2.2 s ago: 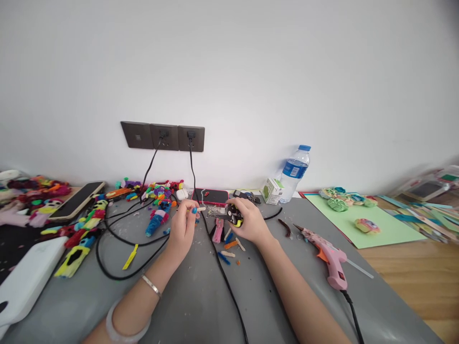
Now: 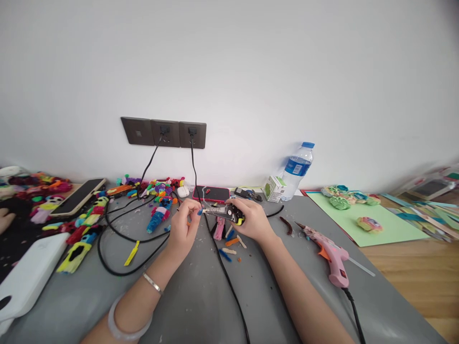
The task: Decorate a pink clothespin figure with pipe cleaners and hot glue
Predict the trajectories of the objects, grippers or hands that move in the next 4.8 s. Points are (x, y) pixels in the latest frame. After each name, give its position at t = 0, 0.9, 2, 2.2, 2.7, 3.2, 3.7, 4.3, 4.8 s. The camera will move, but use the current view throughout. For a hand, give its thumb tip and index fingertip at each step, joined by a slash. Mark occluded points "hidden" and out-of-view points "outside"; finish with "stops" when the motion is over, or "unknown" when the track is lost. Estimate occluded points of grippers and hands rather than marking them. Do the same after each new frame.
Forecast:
yellow and black pliers: (229, 213) (240, 203) (247, 204) (247, 204) (248, 203) (250, 202) (255, 203) (256, 205) (274, 212)
short beige pipe cleaner piece: (204, 211) (203, 206) (232, 247) stops
long beige pipe cleaner piece: (229, 230) (229, 230) (229, 230) (229, 230) (229, 230) (238, 234) (233, 222) (233, 218) (228, 214)
left hand: (197, 210)/(199, 213) (195, 206)/(198, 207) (229, 243)/(232, 245) (221, 230)/(234, 230) (226, 237)/(233, 240) (217, 233)/(226, 231) (216, 224)/(223, 224) (217, 221)/(221, 224) (215, 217)/(218, 224)
right hand: (235, 218)/(225, 205) (237, 208)/(234, 192) (240, 211)/(242, 194) (240, 211)/(243, 194) (241, 210)/(245, 192) (245, 209)/(250, 191) (246, 209)/(254, 198) (246, 205)/(256, 198) (228, 209)/(221, 213)

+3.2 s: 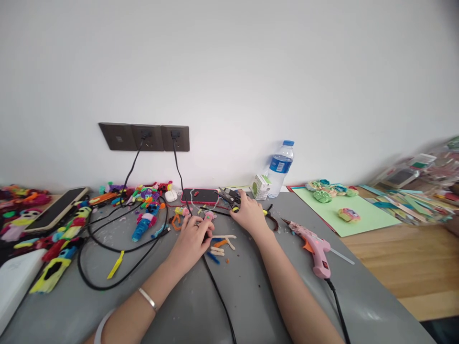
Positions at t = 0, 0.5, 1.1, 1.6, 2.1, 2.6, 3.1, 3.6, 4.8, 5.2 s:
yellow and black pliers: (237, 203) (242, 203) (243, 205) (251, 213) stops
long beige pipe cleaner piece: (224, 236) (218, 224) (218, 220) (212, 216) (210, 215) (211, 213) stops
left hand: (205, 236)/(214, 233) (204, 227)/(211, 227) (204, 224)/(209, 226) (202, 220)/(205, 227) (199, 219)/(200, 222) (201, 220)/(203, 223) (201, 221)/(204, 224) (205, 223)/(208, 227) (198, 220)/(202, 222) (198, 220)/(202, 223)
right hand: (234, 210)/(238, 191) (234, 209)/(243, 197) (235, 205)/(244, 197) (213, 212)/(208, 216) (218, 205)/(211, 215) (220, 201)/(212, 213) (221, 203)/(222, 208) (221, 203)/(222, 208) (222, 203)/(223, 203) (222, 202)/(222, 203)

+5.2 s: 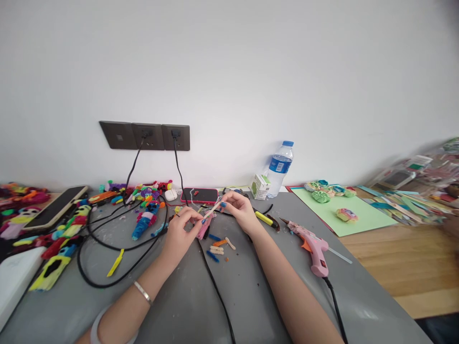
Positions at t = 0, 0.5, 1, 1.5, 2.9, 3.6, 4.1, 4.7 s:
blue pipe cleaner piece: (214, 238) (214, 238) (214, 238) (214, 238) (208, 218) stops
left hand: (198, 219)/(201, 222) (193, 215)/(197, 217) (197, 219)/(199, 223) (207, 232)/(213, 229) (201, 220)/(202, 218) (201, 221)/(205, 216) stops
right hand: (222, 202)/(222, 203) (221, 204)/(222, 206) (221, 210)/(217, 203) (220, 203)/(221, 206) (211, 214)/(217, 215) (210, 216)/(216, 217) stops

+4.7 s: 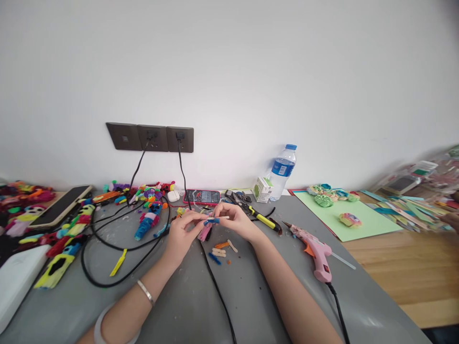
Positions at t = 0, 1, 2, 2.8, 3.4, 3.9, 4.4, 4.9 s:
long beige pipe cleaner piece: (212, 220) (218, 225) (207, 217) (205, 215) (208, 221) (215, 231) (213, 223) (211, 221)
blue pipe cleaner piece: (211, 222) (214, 229) (209, 245) stops
left hand: (205, 221)/(209, 219) (212, 226)/(212, 226) (209, 220)/(209, 226) (207, 217)/(205, 222) (212, 222)/(210, 229) (221, 239)/(216, 243) (215, 230)/(212, 230) (211, 225)/(209, 232)
right hand: (214, 220)/(217, 220) (218, 228)/(218, 229) (213, 224)/(215, 225) (214, 219)/(215, 220) (219, 217)/(219, 217) (217, 226)/(217, 226) (216, 216)/(217, 216) (216, 217)/(217, 216)

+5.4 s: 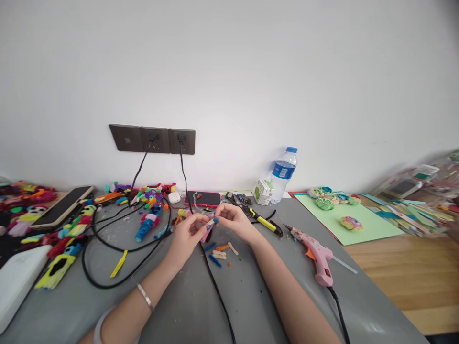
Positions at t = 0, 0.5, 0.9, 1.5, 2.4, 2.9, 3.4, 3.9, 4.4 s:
pink hot glue gun: (316, 251) (316, 251) (316, 251) (316, 251) (326, 251) (269, 204) (233, 211) stops
long beige pipe cleaner piece: (211, 223) (211, 222) (209, 220) (210, 218) (205, 212) (199, 207) stops
left hand: (209, 225)/(210, 222) (209, 226)/(211, 225) (208, 222)/(208, 223) (203, 219)/(205, 221) (199, 215)/(200, 218) (195, 210)/(195, 212) stops
right hand: (214, 218)/(217, 218) (214, 217)/(214, 218) (214, 220)/(212, 216) (216, 214)/(214, 212) (317, 260)/(323, 275) (258, 218)/(255, 221) (230, 219)/(227, 229) (230, 220)/(230, 232) (229, 220)/(232, 233)

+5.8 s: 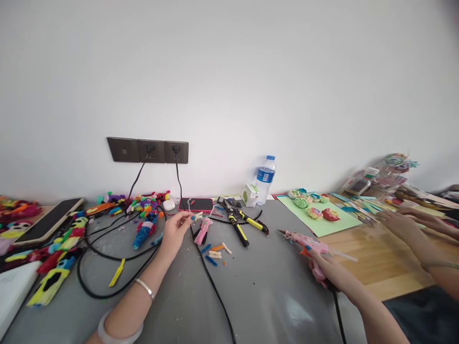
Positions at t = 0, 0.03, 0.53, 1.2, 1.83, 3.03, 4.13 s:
right hand: (304, 244)/(314, 266) (303, 244)/(314, 267) (281, 218)/(278, 228) (209, 211)/(208, 213) (208, 215)/(209, 218) (207, 216)/(208, 220) (208, 219)/(206, 219)

